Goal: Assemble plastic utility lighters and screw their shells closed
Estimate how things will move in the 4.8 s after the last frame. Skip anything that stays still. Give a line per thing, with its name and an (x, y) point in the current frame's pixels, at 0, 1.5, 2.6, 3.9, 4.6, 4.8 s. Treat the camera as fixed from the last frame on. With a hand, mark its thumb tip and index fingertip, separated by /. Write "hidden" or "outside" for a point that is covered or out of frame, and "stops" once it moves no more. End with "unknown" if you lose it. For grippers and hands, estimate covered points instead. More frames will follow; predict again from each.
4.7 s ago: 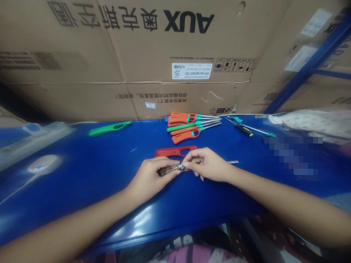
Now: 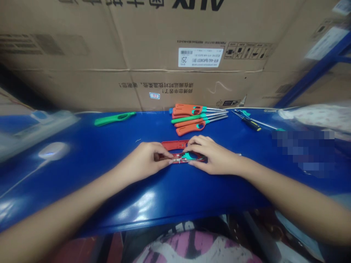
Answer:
red plastic shell half: (177, 145) (177, 145) (180, 144) (180, 156) stops
left hand: (173, 161)/(175, 160) (175, 162)/(181, 158) (172, 153)/(176, 147) (169, 162)/(172, 155) (167, 163)/(170, 156) (169, 163)/(169, 158)
right hand: (190, 163)/(184, 154) (200, 159)/(195, 160) (200, 145)/(195, 145) (193, 162)/(188, 153) stops

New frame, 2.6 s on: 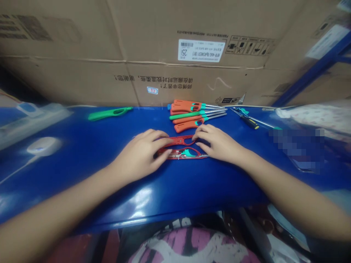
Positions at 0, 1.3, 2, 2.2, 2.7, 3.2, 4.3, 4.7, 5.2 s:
red utility lighter with metal nozzle: (181, 154) (180, 156) (179, 156) (179, 155) (179, 150) (181, 143) (182, 158) (180, 147) (182, 149)
red plastic shell half: (179, 141) (179, 154) (178, 154) (178, 154) (177, 149) (180, 142) (179, 158) (179, 146) (182, 148)
left hand: (170, 150)/(175, 143) (167, 159)/(170, 152) (165, 160)/(168, 153) (166, 160)/(167, 155) (171, 155)/(169, 153) (167, 150)/(166, 149) (179, 167)/(186, 154) (174, 156)/(182, 146) (176, 157)/(176, 152)
right hand: (198, 143)/(193, 142) (191, 159)/(186, 150) (189, 161)/(186, 150) (189, 160)/(184, 149) (192, 152)/(187, 150) (195, 145)/(195, 143) (193, 156)/(185, 155) (198, 148)/(197, 146) (193, 151)/(192, 147)

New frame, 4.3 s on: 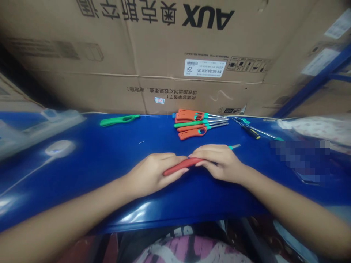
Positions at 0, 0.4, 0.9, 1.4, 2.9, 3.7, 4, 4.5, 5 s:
red utility lighter with metal nozzle: (186, 164) (184, 154) (186, 156) (177, 144) (180, 157) (180, 157) (180, 158) (181, 148) (182, 155)
red plastic shell half: (185, 163) (184, 152) (185, 155) (177, 143) (179, 155) (179, 156) (179, 158) (180, 148) (181, 154)
left hand: (183, 172)/(190, 161) (179, 162)/(186, 153) (180, 163)/(180, 158) (174, 152)/(172, 149) (179, 163)/(176, 163) (181, 164)/(178, 164) (178, 167)/(179, 161) (177, 155)/(177, 144) (176, 160)/(176, 152)
right hand: (197, 162)/(190, 161) (201, 156)/(201, 154) (197, 157)/(196, 154) (214, 139)/(214, 136) (201, 155)/(197, 155) (201, 156)/(198, 156) (201, 156)/(198, 155) (205, 148)/(201, 144) (207, 150)/(204, 151)

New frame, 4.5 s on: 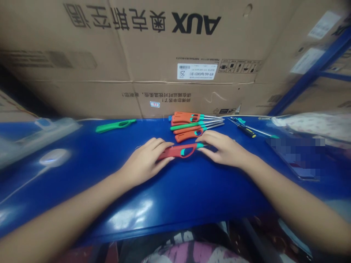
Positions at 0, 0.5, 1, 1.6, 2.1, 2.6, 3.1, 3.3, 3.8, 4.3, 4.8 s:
red utility lighter with metal nozzle: (178, 151) (179, 158) (182, 158) (184, 161) (185, 163) (180, 165) (181, 165) (181, 164) (181, 165) (190, 167) (190, 168)
red plastic shell half: (177, 150) (178, 157) (181, 157) (183, 160) (184, 162) (179, 165) (180, 164) (180, 164) (180, 165) (189, 166) (189, 167)
black and yellow screwdriver: (245, 130) (245, 130) (251, 118) (258, 106) (151, 129) (109, 146) (112, 140) (113, 137) (119, 140) (192, 125) (200, 138)
small metal screw: (137, 147) (137, 147) (137, 147) (137, 147) (137, 147) (137, 147) (139, 146) (141, 143) (140, 147) (176, 144) (188, 158)
left hand: (173, 159)/(173, 147) (173, 163)/(173, 155) (172, 163)/(174, 157) (170, 168)/(174, 161) (173, 171)/(174, 166) (170, 172)/(172, 166) (170, 172)/(172, 166) (170, 172)/(171, 167) (171, 172)/(172, 166) (182, 180)/(184, 163) (184, 172)/(183, 156)
right hand: (201, 150)/(197, 146) (203, 152)/(201, 153) (222, 127)/(226, 131) (252, 106)/(255, 106) (163, 127)/(168, 126) (136, 142)/(141, 140) (138, 135)/(144, 134) (138, 133)/(146, 133) (144, 135)/(147, 135) (199, 112)/(197, 122) (206, 122)/(205, 130)

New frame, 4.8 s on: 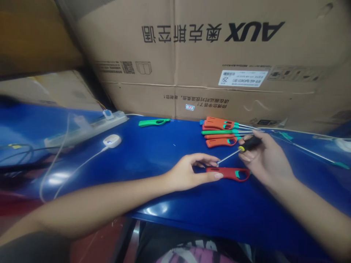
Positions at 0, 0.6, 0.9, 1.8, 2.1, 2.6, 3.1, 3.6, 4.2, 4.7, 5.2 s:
black and yellow screwdriver: (247, 146) (245, 148) (243, 149) (248, 151) (251, 153) (252, 161) (262, 152) (254, 153) (245, 154) (242, 157) (242, 157)
small metal screw: (218, 164) (213, 169) (212, 171) (212, 175) (211, 178) (212, 180) (213, 174) (214, 175) (212, 172) stops
left hand: (222, 177)/(220, 161) (220, 171)/(218, 174) (219, 175)/(216, 175) (218, 180)/(214, 178) (218, 183)/(213, 180) (219, 187)/(213, 183) (220, 184)/(219, 171) (219, 179)/(217, 176) (212, 180)/(218, 166) stops
right hand: (251, 130)/(249, 138) (248, 132)/(245, 141) (248, 132)/(244, 142) (247, 138)/(245, 146) (243, 145)/(251, 130) (234, 170)/(261, 144) (242, 159)/(280, 134) (238, 159)/(266, 136) (230, 163)/(253, 140) (228, 166)/(250, 143) (227, 167)/(250, 144)

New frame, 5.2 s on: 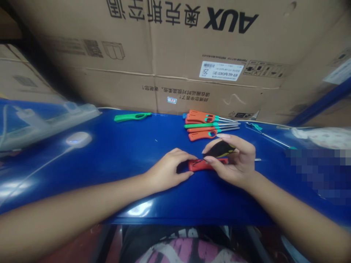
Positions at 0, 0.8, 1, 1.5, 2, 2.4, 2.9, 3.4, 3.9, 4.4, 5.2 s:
black and yellow screwdriver: (217, 150) (212, 142) (210, 137) (209, 137) (215, 140) (223, 145) (212, 141) (215, 142) (216, 138) (214, 142) (218, 145)
small metal screw: (192, 166) (193, 165) (194, 165) (198, 166) (199, 165) (201, 165) (201, 165) (201, 164) stops
left hand: (192, 173)/(199, 161) (193, 173)/(199, 160) (194, 173)/(199, 160) (201, 175)/(205, 162) (200, 174)/(205, 163) (199, 173)/(206, 162) (199, 173)/(208, 163) (199, 173)/(208, 163) (199, 173)/(207, 165) (199, 173)/(204, 170) (199, 173)/(202, 169)
right hand: (205, 160)/(223, 136) (202, 153)/(211, 126) (206, 144)/(206, 118) (209, 138)/(203, 118) (211, 142)/(209, 125) (211, 148)/(209, 129) (215, 143)/(205, 123) (208, 148)/(205, 129) (221, 136)/(208, 122) (219, 141)/(208, 126) (211, 151)/(206, 136)

